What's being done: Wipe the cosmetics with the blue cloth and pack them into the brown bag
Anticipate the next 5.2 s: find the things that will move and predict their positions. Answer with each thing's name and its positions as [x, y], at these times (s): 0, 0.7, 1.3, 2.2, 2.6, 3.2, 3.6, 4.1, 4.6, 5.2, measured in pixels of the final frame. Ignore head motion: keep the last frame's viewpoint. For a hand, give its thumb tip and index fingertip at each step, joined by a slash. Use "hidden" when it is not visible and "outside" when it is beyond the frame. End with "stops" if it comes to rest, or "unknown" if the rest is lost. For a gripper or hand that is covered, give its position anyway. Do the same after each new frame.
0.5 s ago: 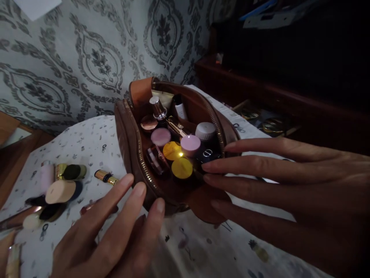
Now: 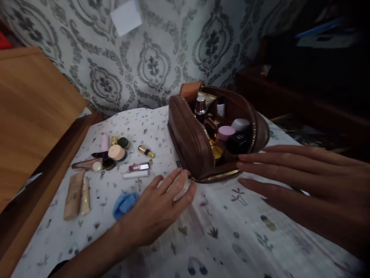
blue cloth: [124, 205] [124, 205] [124, 205] [124, 205] [124, 205] [124, 205] [124, 205] [126, 184] [138, 177] [132, 173]
gold and black cosmetic bottle: [146, 151] [146, 151] [145, 151] [146, 164] [149, 166] [153, 161] [149, 167] [147, 177] [148, 177] [143, 180]
slim white cosmetic tube: [135, 175] hidden hidden hidden [140, 172] [135, 159] stops
pink lip gloss with silver cap: [139, 167] [139, 167] [139, 167] [138, 164] [137, 164] [134, 153] stops
left hand: [174, 199]/[193, 184] [146, 185]/[145, 168] [141, 185]/[144, 174] [140, 183]/[141, 168] [140, 180]/[134, 164] [138, 180]/[140, 170] [139, 186]/[136, 175] [128, 181]/[132, 174] [142, 185]/[139, 180] [131, 181]/[131, 165]

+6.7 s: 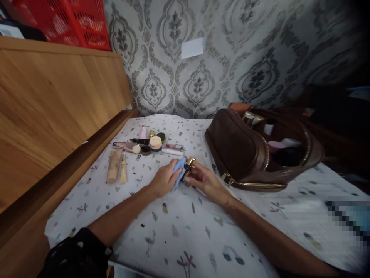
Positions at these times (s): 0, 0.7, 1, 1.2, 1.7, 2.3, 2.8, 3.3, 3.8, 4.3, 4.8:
blue cloth: [180, 170] [179, 174] [176, 173] [175, 174] [175, 175] [173, 174] [171, 173] [178, 180] [176, 178] [180, 179] [179, 179]
gold and black cosmetic bottle: [187, 168] [187, 178] [185, 177] [184, 179] [184, 176] [183, 175] [182, 174] [184, 166] [182, 164] [190, 172] [191, 172]
left hand: [182, 169]/[182, 168] [186, 174]/[187, 164] [184, 170]/[183, 166] [181, 167]/[182, 167] [181, 166]/[180, 169] [180, 163]/[179, 167] [177, 160]/[176, 163] [189, 174]/[189, 163] [186, 170]/[183, 165] [191, 187]/[187, 170] [190, 180]/[184, 178]
right hand: [183, 178]/[179, 162] [186, 183]/[185, 183] [182, 182]/[183, 182] [181, 180]/[180, 182] [180, 182]/[183, 176] [179, 182]/[185, 178] [181, 184]/[184, 175] [187, 177]/[188, 172] [189, 171]/[190, 165] [196, 165]/[192, 162] [202, 161]/[198, 164]

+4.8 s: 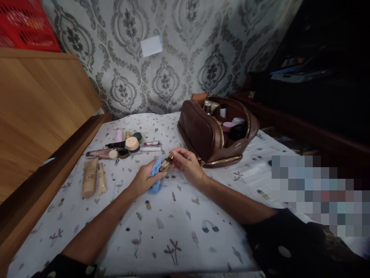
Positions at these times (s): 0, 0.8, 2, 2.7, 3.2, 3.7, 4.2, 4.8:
blue cloth: [156, 173] [155, 172] [156, 175] [151, 172] [151, 180] [147, 172] stops
gold and black cosmetic bottle: [166, 164] [164, 163] [165, 165] [166, 165] [168, 169] [309, 138] [268, 127] [248, 125]
left hand: [166, 172]/[161, 172] [163, 169]/[160, 158] [161, 167]/[162, 162] [151, 163]/[151, 161] [162, 155]/[165, 151] [222, 147]/[237, 140] [222, 158]/[240, 150] [224, 165]/[239, 156]
right hand: [172, 151]/[172, 155] [170, 152]/[175, 160] [169, 154]/[174, 159] [172, 151]/[176, 159] [176, 149]/[177, 160] [351, 115]/[316, 134] [273, 122]/[264, 125] [248, 130]/[250, 127]

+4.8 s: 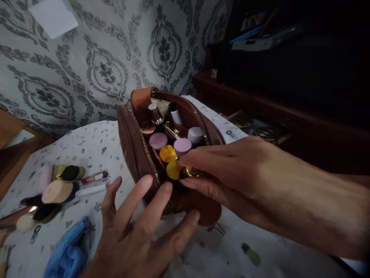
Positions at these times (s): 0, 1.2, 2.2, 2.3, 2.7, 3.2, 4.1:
gold and black cosmetic bottle: [191, 174] hidden hidden [190, 184] [178, 182] hidden hidden
left hand: [176, 233]/[194, 219] outside/[192, 232] [178, 233]/[182, 210] [175, 230]/[181, 212] [172, 236]/[182, 214] [171, 240]/[183, 214] [166, 240]/[183, 212]

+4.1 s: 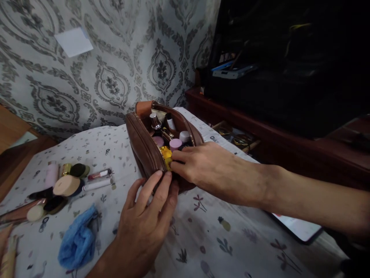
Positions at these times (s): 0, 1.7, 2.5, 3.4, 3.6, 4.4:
shiny gold cosmetic tube: [66, 169] [66, 169] [66, 169] [66, 169] [67, 168] [69, 193]
left hand: [166, 201]/[177, 184] [76, 276]/[100, 246] [92, 202]/[94, 194] [48, 181]/[52, 178] [66, 170]/[63, 166] [60, 205]/[67, 195]
right hand: [183, 168]/[177, 173] [136, 243]/[126, 257] [99, 226]/[101, 225] [100, 225]/[100, 229] [103, 224]/[101, 228] [104, 224]/[101, 228]

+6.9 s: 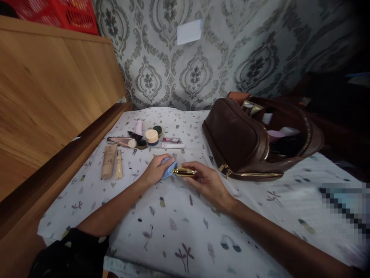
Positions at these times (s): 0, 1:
shiny gold cosmetic tube: [184, 171] [194, 168]
left hand: [176, 158]/[170, 166] [184, 162]/[179, 169]
right hand: [183, 176]/[181, 167] [192, 174]/[193, 163]

